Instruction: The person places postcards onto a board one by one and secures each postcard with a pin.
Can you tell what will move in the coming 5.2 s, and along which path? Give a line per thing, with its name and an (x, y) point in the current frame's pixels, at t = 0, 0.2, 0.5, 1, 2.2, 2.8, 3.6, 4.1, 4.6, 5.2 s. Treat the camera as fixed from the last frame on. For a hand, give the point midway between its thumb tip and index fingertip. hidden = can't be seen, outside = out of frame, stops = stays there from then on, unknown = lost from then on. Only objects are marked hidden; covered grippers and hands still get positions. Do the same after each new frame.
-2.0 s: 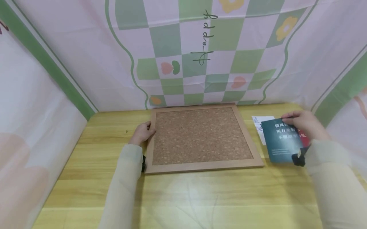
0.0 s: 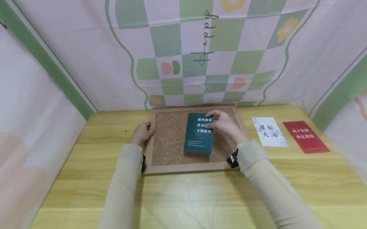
dark teal postcard: (199, 134) (194, 136) (186, 139) (182, 140) (178, 144) (177, 144) (176, 145) (175, 145) (174, 145) (170, 145)
right hand: (213, 121) (207, 123) (199, 126) (193, 128) (188, 134) (184, 142) (182, 143) (183, 143) (181, 143) (178, 145)

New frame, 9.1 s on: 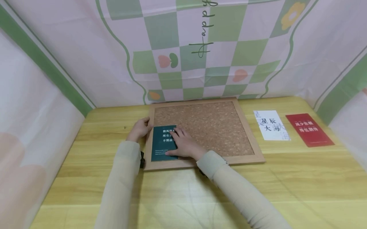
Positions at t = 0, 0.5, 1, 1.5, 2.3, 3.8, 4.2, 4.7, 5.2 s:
left hand: (158, 120) (158, 119) (148, 117) (135, 121) (128, 125) (133, 126) (134, 127) stops

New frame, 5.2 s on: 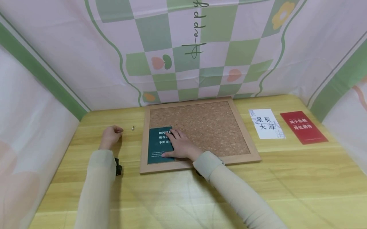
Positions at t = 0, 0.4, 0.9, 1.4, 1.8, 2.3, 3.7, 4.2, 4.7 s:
small metal pushpin: (122, 132) (123, 133) (124, 133) (122, 133) (123, 131) (132, 124) (154, 124) (158, 127) (159, 128)
left hand: (130, 132) (131, 133) (131, 133) (129, 132) (132, 130) (140, 123) (161, 124) (165, 127) (166, 128)

